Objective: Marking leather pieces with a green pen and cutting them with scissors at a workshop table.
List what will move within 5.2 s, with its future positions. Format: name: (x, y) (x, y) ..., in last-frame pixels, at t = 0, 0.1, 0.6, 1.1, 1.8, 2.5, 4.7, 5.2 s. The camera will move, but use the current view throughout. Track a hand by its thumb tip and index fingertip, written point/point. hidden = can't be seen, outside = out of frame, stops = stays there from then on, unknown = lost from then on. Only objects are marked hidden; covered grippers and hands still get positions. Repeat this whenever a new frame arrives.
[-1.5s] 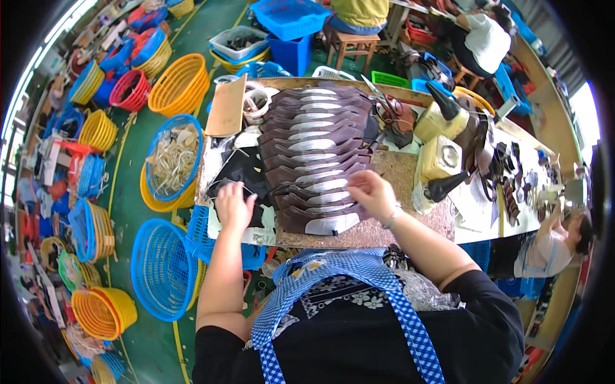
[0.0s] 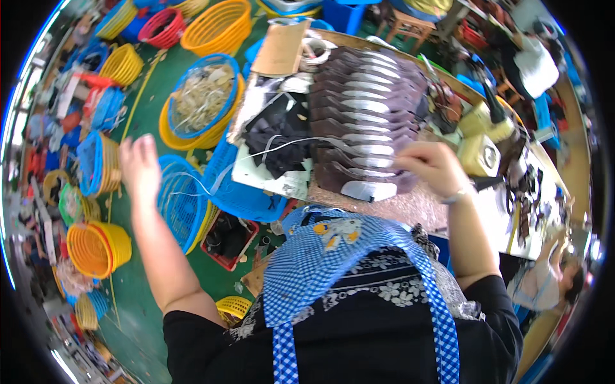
red-handled scissors: (437, 86) (437, 86) (437, 86) (437, 86) (449, 75) (382, 152) (408, 143) (372, 143)
thin white tape strip: (264, 152) (302, 161) (341, 185) (331, 169) (323, 182) (331, 168) (333, 157) (327, 156)
left hand: (147, 140)/(141, 138) (275, 135)/(279, 119) (343, 184)/(341, 185) (334, 166)/(325, 166) (323, 175)/(321, 177) (332, 167)/(330, 167) (335, 152)/(326, 153) (331, 151)/(326, 154)
right hand: (401, 165)/(397, 166) (363, 183)/(363, 177) (401, 189)/(401, 192) (397, 175)/(405, 176) (447, 87)/(452, 82) (390, 168)/(393, 155) (399, 162)/(412, 151) (386, 151)/(383, 143)

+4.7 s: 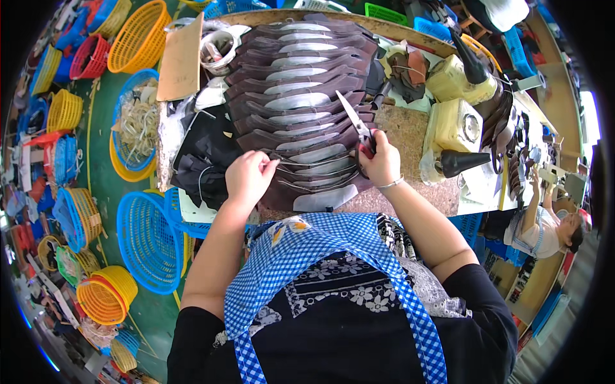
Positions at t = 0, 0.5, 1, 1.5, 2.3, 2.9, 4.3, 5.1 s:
red-handled scissors: (362, 132) (311, 153) (324, 147) (313, 146) (361, 116) (297, 147) (294, 126) (342, 93)
thin white tape strip: (279, 162) (272, 162) (273, 158) (277, 164) (268, 159) (263, 158) (259, 138) (262, 118)
left hand: (277, 163)/(267, 166) (271, 165)/(267, 167) (273, 161)/(270, 163) (275, 170)/(273, 169) (263, 160)/(257, 163) (261, 161)/(257, 164) (258, 141)/(255, 143) (257, 115)/(246, 122)
right hand: (356, 151)/(371, 134) (336, 150)/(330, 141) (344, 158)/(342, 138) (334, 157)/(334, 144) (352, 136)/(366, 123) (324, 144)/(318, 133) (319, 130)/(317, 118) (344, 112)/(354, 96)

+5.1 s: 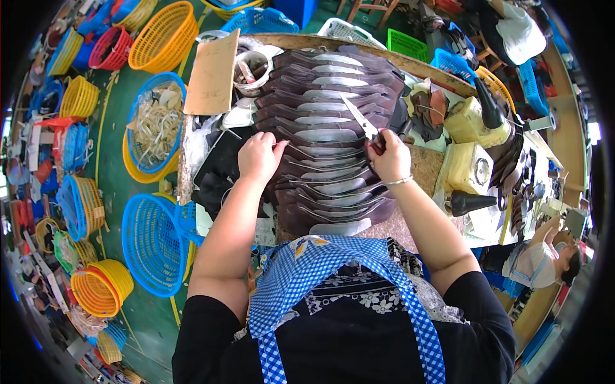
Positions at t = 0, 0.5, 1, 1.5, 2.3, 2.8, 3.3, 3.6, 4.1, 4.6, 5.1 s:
red-handled scissors: (369, 131) (321, 143) (383, 126) (352, 125) (379, 106) (346, 112) (321, 106) (376, 94) (361, 94) (320, 106) (386, 91)
thin white tape strip: (288, 145) (281, 151) (302, 153) (263, 180) (283, 135) (266, 165) (277, 165) (296, 128) (269, 170) (267, 170) (291, 112)
left hand: (284, 141)/(272, 146) (279, 153)/(275, 156) (296, 155)/(293, 154) (280, 132)/(271, 142) (281, 137)/(277, 139) (275, 121)/(264, 133) (286, 128)/(284, 126) (297, 129)/(296, 129) (285, 113)/(267, 123) (274, 119)/(271, 120) (290, 111)/(286, 111)
right hand: (367, 147)/(378, 133) (344, 145)/(340, 139) (364, 145)/(375, 137) (369, 135)/(367, 118) (366, 121)/(377, 113) (365, 120)/(362, 105) (328, 122)/(334, 110) (356, 113)/(367, 107) (369, 110)/(373, 95) (341, 109)/(340, 101) (367, 105)/(385, 94)

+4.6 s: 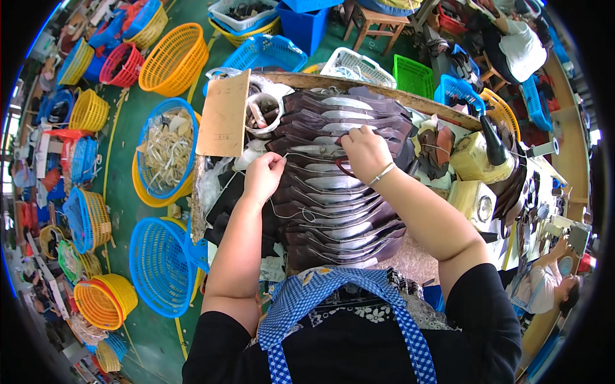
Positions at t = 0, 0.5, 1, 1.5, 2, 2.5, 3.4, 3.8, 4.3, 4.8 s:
red-handled scissors: (329, 151) (393, 132) (369, 132) (332, 131) (385, 120) (358, 127) (471, 170) (537, 153) (534, 137) (516, 133)
thin white tape strip: (277, 211) (300, 156) (288, 190) (289, 189) (304, 137) (294, 133) hidden hidden hidden hidden
thin white tape strip: hidden hidden hidden hidden hidden hidden hidden (515, 151) (515, 151) (503, 141)
left hand: (284, 161)/(281, 162) (299, 155)/(296, 154) (293, 141)/(281, 153) (294, 144)/(293, 147) (303, 137)/(294, 140) (291, 126)/(285, 139) (158, 223)/(141, 226) (254, 217)/(238, 208) (365, 188)/(361, 181) (423, 213)/(424, 206)
right hand: (349, 153)/(348, 145) (374, 148)/(391, 135) (382, 150)/(384, 132) (347, 137)/(350, 131) (379, 136)/(390, 127) (377, 132)/(374, 120) (466, 183)/(473, 176) (531, 157)/(532, 159) (529, 146)/(533, 145) (512, 143)/(517, 140)

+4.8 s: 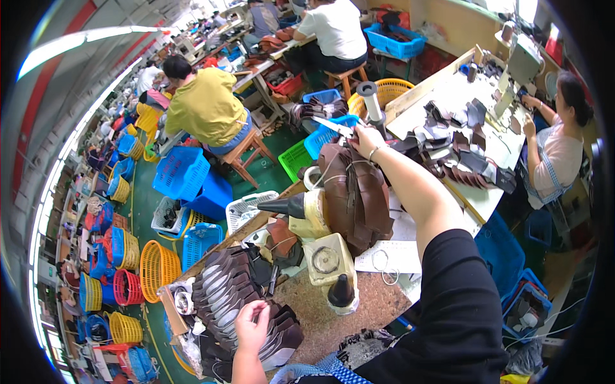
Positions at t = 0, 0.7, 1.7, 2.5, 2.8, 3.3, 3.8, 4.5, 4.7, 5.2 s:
red-handled scissors: (346, 132) (366, 289) (266, 307) (167, 327) (184, 276) (219, 256) (192, 281) (205, 254) (207, 259) (182, 277)
thin white tape strip: (332, 163) (320, 195) (289, 340) (206, 318) (210, 289) (225, 283) (209, 291) (213, 279) (209, 283) (204, 286)
left hand: (266, 309)/(264, 304) (274, 245)/(272, 258) (277, 370)/(281, 368) (207, 323)/(206, 312) (205, 298)/(208, 299) (208, 293)/(207, 296) (201, 294)/(201, 303) (202, 288)/(202, 289) (204, 285)/(202, 288) (196, 284)/(197, 289)
right hand: (353, 143)/(355, 133) (367, 295)/(353, 282) (297, 302)/(302, 296) (204, 320)/(203, 313) (217, 280)/(222, 273) (244, 266)/(251, 254) (228, 271)/(222, 269) (231, 262)/(237, 252) (236, 263)/(237, 249) (215, 266)/(211, 263)

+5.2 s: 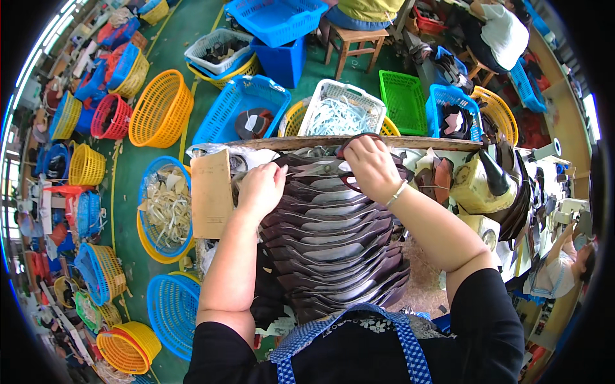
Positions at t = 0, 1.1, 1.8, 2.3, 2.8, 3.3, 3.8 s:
stack of brown leather pieces with grey patches: (332, 240) (332, 240) (332, 240) (332, 240) (332, 240) (337, 235) (362, 258)
red-handled scissors: (334, 169) (375, 138) (381, 143) (429, 179) (442, 190) (442, 190) hidden
thin white tape strip: (288, 175) (322, 159) (235, 274) (176, 352) hidden hidden hidden
left hand: (285, 170)/(277, 176) (300, 158)/(283, 161) (253, 171)/(251, 161) (139, 365)/(149, 340) (332, 336)/(335, 330) (329, 308)/(342, 300) (346, 339)/(358, 313)
right hand: (355, 166)/(350, 158) (377, 151)/(383, 135) (385, 152)/(392, 138) (424, 180)/(434, 170) (378, 164)/(388, 154) (388, 180)/(379, 176) (457, 244)/(452, 225)

